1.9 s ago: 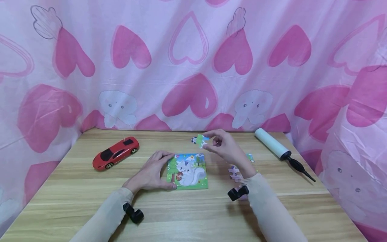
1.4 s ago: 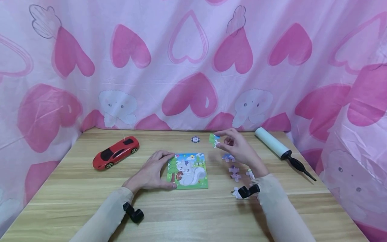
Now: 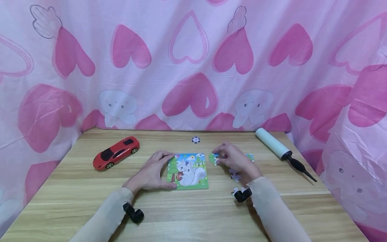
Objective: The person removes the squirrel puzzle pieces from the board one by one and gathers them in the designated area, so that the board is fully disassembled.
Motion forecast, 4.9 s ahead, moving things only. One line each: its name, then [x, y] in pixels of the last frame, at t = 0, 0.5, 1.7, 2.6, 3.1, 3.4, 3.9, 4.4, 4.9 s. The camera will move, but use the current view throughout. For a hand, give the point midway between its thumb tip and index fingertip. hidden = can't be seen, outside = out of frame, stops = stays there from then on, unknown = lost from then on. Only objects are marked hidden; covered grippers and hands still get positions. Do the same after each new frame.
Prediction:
right hand: [215, 158] [214, 159] [198, 139] [178, 167] [176, 171] stops

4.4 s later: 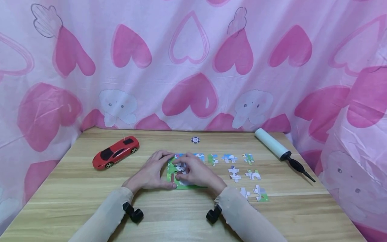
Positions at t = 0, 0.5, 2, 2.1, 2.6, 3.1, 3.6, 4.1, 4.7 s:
green and white squirrel puzzle piece: [177, 167] [177, 167] [190, 146] [193, 144] [214, 142] [220, 159] [216, 171] stops
right hand: [174, 172] [174, 171] [187, 148] [191, 146] [213, 144] [216, 161] [214, 173] stops

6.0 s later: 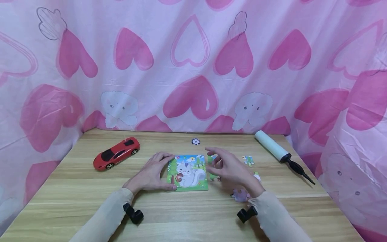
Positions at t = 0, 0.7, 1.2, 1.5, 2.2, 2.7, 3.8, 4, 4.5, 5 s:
tree trunk and acorn puzzle piece: [175, 181] [175, 181] [175, 181] [175, 181] [175, 181] [175, 181] [175, 180] [175, 180] [178, 174] [190, 160]
right hand: [206, 160] [187, 163] [181, 171] [180, 174] [178, 179] [177, 181] [177, 182] [177, 181] [179, 175] [190, 160]

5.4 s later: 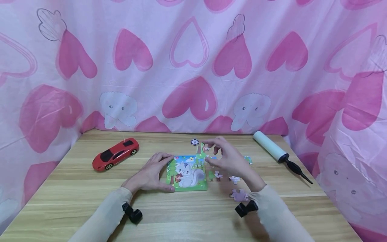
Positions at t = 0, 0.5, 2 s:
tree trunk and acorn puzzle piece: [203, 150] [212, 156] [216, 194]
right hand: [204, 153] [214, 158] [217, 196]

